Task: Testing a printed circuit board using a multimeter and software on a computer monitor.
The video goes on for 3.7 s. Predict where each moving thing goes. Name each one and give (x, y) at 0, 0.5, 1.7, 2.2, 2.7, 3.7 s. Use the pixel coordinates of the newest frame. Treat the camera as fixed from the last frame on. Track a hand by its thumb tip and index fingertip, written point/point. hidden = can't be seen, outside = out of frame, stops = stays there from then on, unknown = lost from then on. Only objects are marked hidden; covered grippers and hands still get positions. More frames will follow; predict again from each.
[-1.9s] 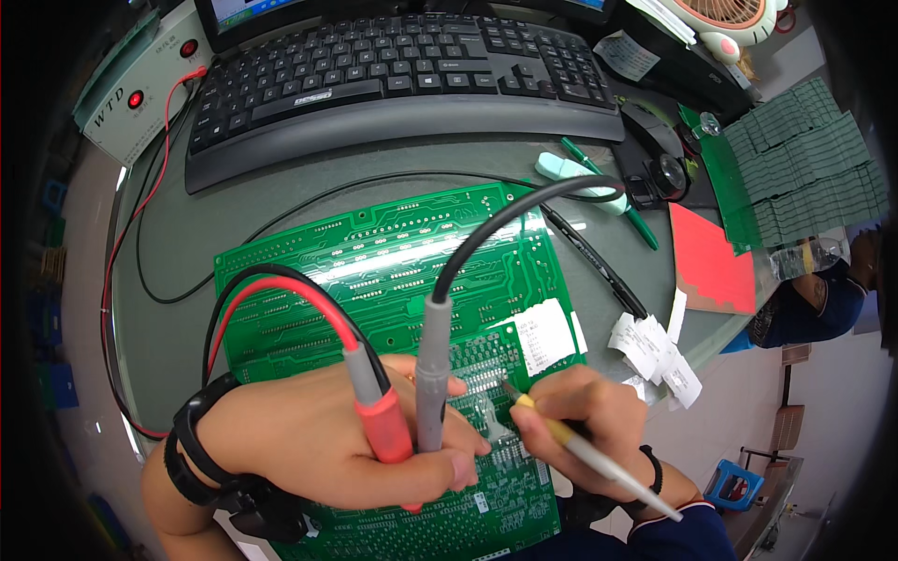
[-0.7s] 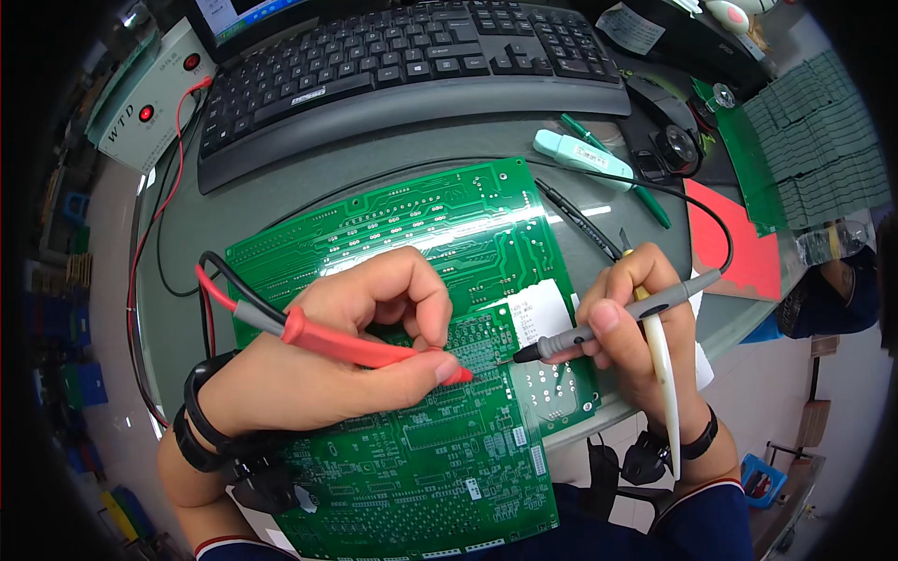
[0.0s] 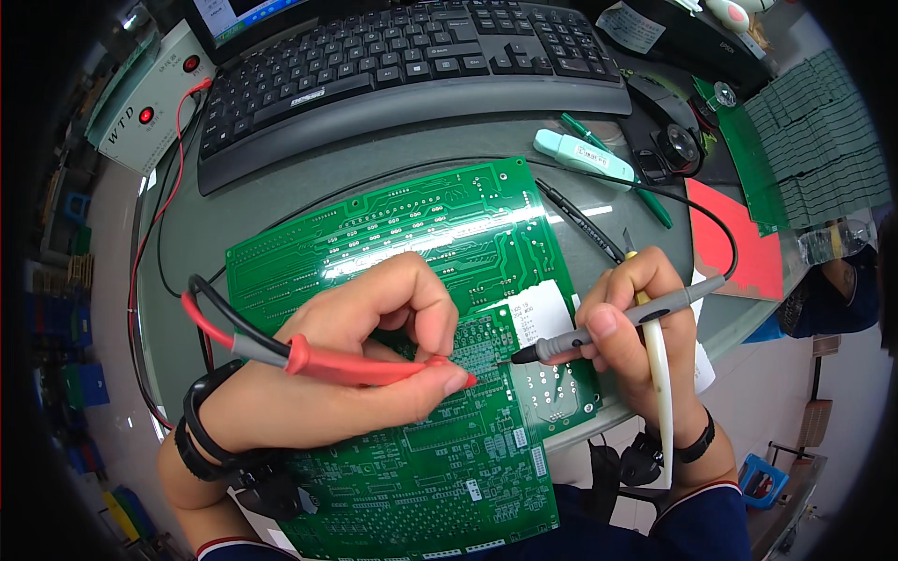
red test probe: (354, 369) hidden (359, 372) (371, 358) (297, 356) (332, 428)
gray test probe: (617, 320) (618, 320) (620, 322) (616, 314) (326, 218) (383, 333)
white and yellow craft knife: (657, 358) (655, 355) (653, 361) (660, 389) (621, 436) (596, 441)
right hand: (591, 317)/(608, 306) (587, 315)/(608, 306) (583, 322)/(606, 310) (571, 340)/(575, 265) (531, 428)/(508, 380) (512, 398)/(536, 387)

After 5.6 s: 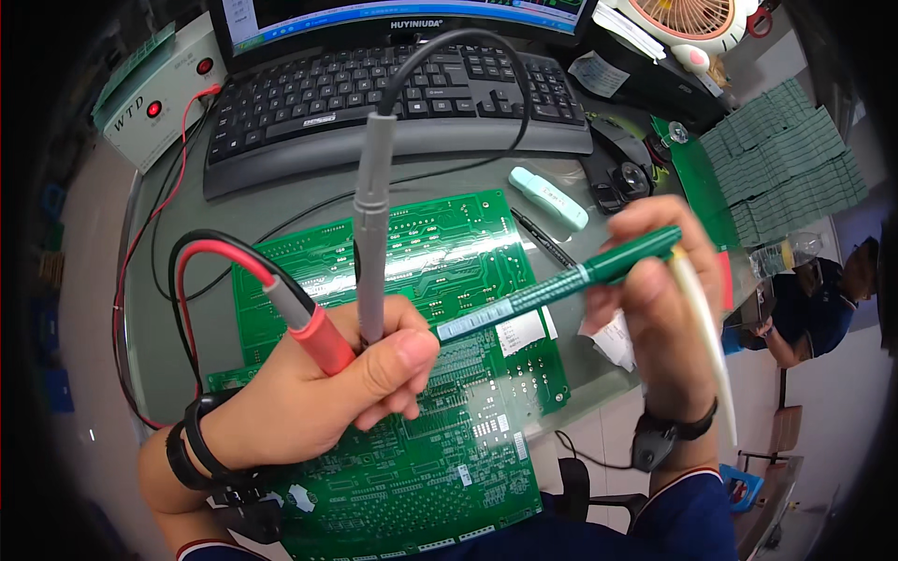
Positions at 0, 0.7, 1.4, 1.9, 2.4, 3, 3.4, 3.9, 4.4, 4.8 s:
red test probe: (323, 341) (345, 285) (342, 275) (344, 277) (343, 276) (329, 393) (326, 389) (457, 355) (397, 309) (407, 321)
gray test probe: (372, 231) (370, 219) (367, 215) (369, 218) (371, 214) (432, 307) (397, 262) (545, 253) (592, 297) (582, 296)
white and yellow craft knife: (704, 330) (583, 394) (579, 394) (578, 394) (588, 389) (613, 397) (666, 343) (604, 356) (606, 342) (595, 347)
green marker pen: (554, 289) (592, 363) (592, 367) (593, 367) (597, 355) (564, 317) (601, 252) (590, 220) stops
left hand: (433, 337)/(416, 386) (412, 290)/(387, 367) (412, 290)/(388, 370) (413, 291)/(389, 371) (414, 295)/(389, 371) (449, 375)/(431, 416) (426, 348)/(432, 394) (485, 339)/(451, 391) (434, 349)/(411, 316) (443, 375)/(416, 326)
right hand: (596, 299)/(591, 254) (516, 365)/(536, 357) (513, 367)/(538, 357) (514, 366)/(540, 353) (525, 360)/(549, 350) (518, 343)/(518, 331) (559, 263)/(564, 287) (459, 310)/(439, 294) (528, 324)/(550, 315) (521, 331)/(542, 319)

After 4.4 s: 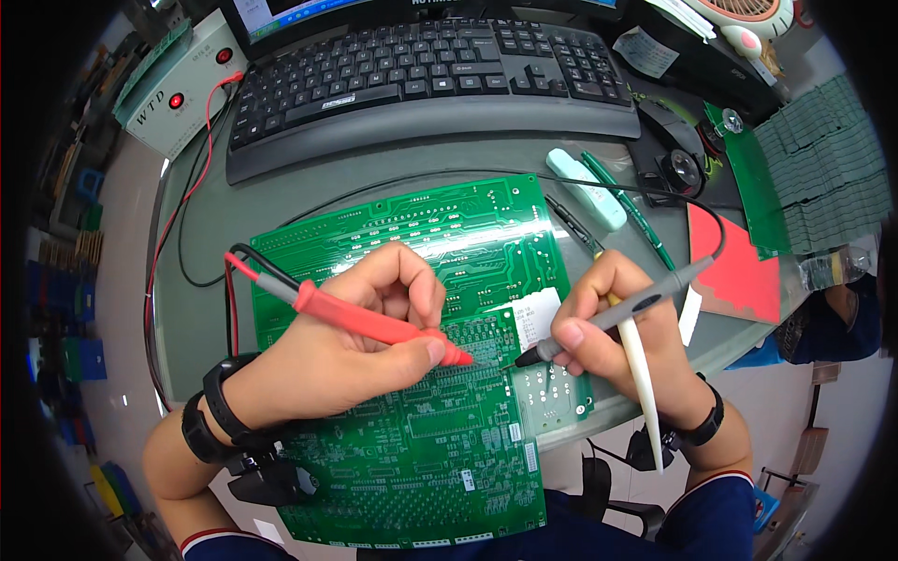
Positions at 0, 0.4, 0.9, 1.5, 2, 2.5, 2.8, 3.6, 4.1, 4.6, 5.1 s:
red test probe: (368, 323) (377, 344) (375, 351) (372, 343) (384, 336) (162, 288) (185, 301) (209, 354) stops
gray test probe: (617, 313) (612, 314) (612, 317) (583, 297) (556, 280) (175, 268) (197, 295) (214, 331) stops
white and yellow craft knife: (636, 358) (623, 361) (622, 362) (600, 368) (579, 373) (599, 126) (625, 190) (677, 483) (639, 501) (670, 496) (770, 462)
green circuit board with dense printing: (407, 435) (407, 435) (407, 435) (407, 435) (407, 435) (407, 435) (407, 435) (377, 472) (208, 553) (540, 417) (727, 340)
left hand: (443, 349)/(420, 313) (450, 378)/(425, 323) (449, 381)/(425, 327) (453, 369)/(420, 313) (461, 384)/(481, 272) (171, 266)/(180, 293) (198, 304)/(203, 317) (295, 541)/(306, 535) outside outside/(463, 550) (645, 519)/(670, 463)

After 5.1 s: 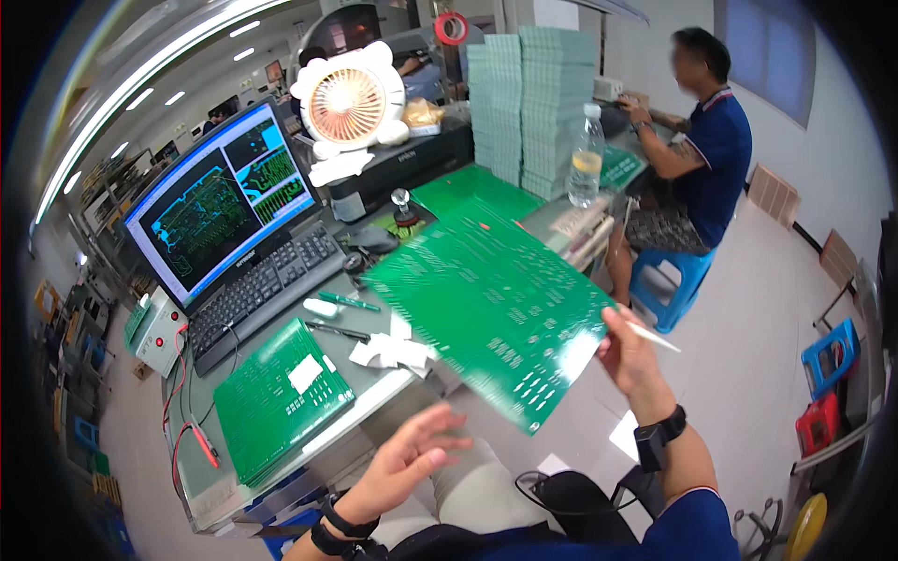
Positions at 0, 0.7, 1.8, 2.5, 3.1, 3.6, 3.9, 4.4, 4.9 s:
white and yellow craft knife: (648, 335) (570, 206) (453, 341) (348, 407) (283, 331) (314, 441) (338, 446) (323, 428) (298, 377)
green circuit board with large white label: (278, 397) (278, 397) (278, 397) (278, 397) (214, 386) (183, 430) (140, 446) (166, 506) (175, 506)
green circuit board with small white label: hidden hidden hidden hidden (233, 437) (233, 437) (233, 437) (231, 421) (278, 423)
left hand: (441, 452)/(448, 407) (416, 460)/(408, 460) (443, 438)/(442, 440) (460, 448)/(459, 451) (401, 507)/(420, 502) (191, 462)/(196, 435) (148, 494)/(143, 472) outside/(168, 546) outside/(182, 544)
right hand: (607, 310)/(599, 312) (554, 195)/(570, 188) (427, 318)/(428, 298) (347, 433)/(316, 395) (292, 354)/(271, 346) (273, 414)/(244, 395) (324, 459)/(296, 423) (299, 432)/(294, 408) (279, 381)/(272, 367)

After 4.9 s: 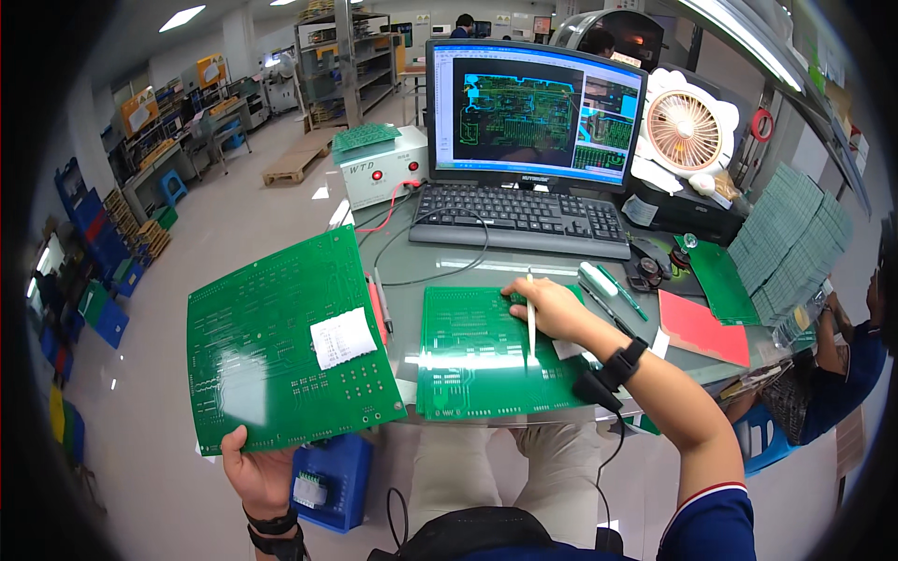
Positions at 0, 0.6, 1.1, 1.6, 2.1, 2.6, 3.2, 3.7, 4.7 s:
red test probe: (377, 311) (377, 311) (377, 311) (377, 311) (372, 314) (395, 261) (398, 220) (428, 258) (445, 282)
gray test probe: (383, 300) (383, 300) (383, 300) (383, 300) (383, 293) (392, 249) (393, 203) (412, 235) (436, 258)
white and yellow craft knife: (532, 320) (569, 391) (561, 277) (548, 383) (563, 425) (616, 424) (662, 381) (662, 210) (620, 222)
green circuit board with large white label: (288, 346) (336, 433) (477, 391) (481, 395) (481, 395) (481, 395) (481, 395) (481, 395) hidden
green circuit board with small white label: (502, 351) (516, 358) (502, 250) (504, 325) (512, 334) stops
left hand: (236, 426)/(246, 383) (243, 470)/(254, 428) (425, 421)/(452, 411) (468, 393)/(498, 408) (390, 302)/(356, 312) (398, 233)/(399, 257) (406, 198)/(425, 215) (442, 242)/(452, 254) (463, 268)/(470, 288)
right hand: (511, 311)/(509, 293) (560, 393)/(543, 371) (557, 271)/(551, 257) (534, 380)/(531, 348) (535, 422)/(538, 395) (587, 419)/(606, 384) (622, 383)/(627, 348) (630, 182)/(622, 183) (610, 208)/(611, 213)

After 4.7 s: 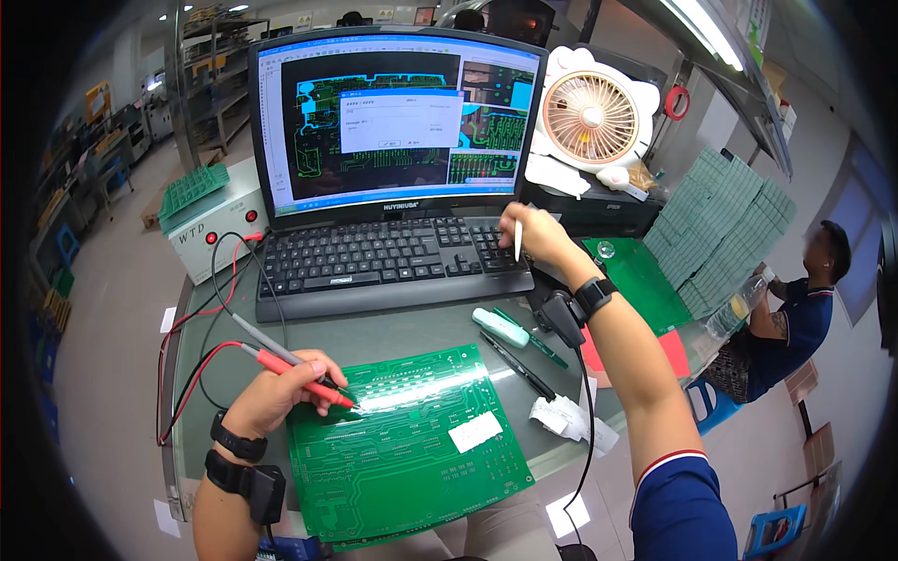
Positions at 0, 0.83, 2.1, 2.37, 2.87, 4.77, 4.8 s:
red test probe: (305, 381) (304, 380) (304, 381) (308, 381) (307, 381) (218, 349) (217, 358)
gray test probe: (285, 353) (283, 349) (282, 351) (285, 352) (285, 350) (225, 338) (226, 346)
white and yellow craft knife: (518, 238) (530, 242) (518, 250) (517, 234) (524, 244) (502, 471) (504, 468)
left hand: (320, 362)/(337, 382) (332, 364)/(348, 382) (330, 364)/(345, 384) (332, 364)/(347, 384) (333, 363)/(350, 382) (223, 312)/(240, 335) (227, 317)/(245, 345)
right hand: (504, 223)/(505, 228) (518, 229)/(520, 236) (502, 234)/(502, 238) (510, 219)/(511, 223) (508, 231)/(513, 236) (493, 492)/(460, 474) (501, 486)/(468, 469)

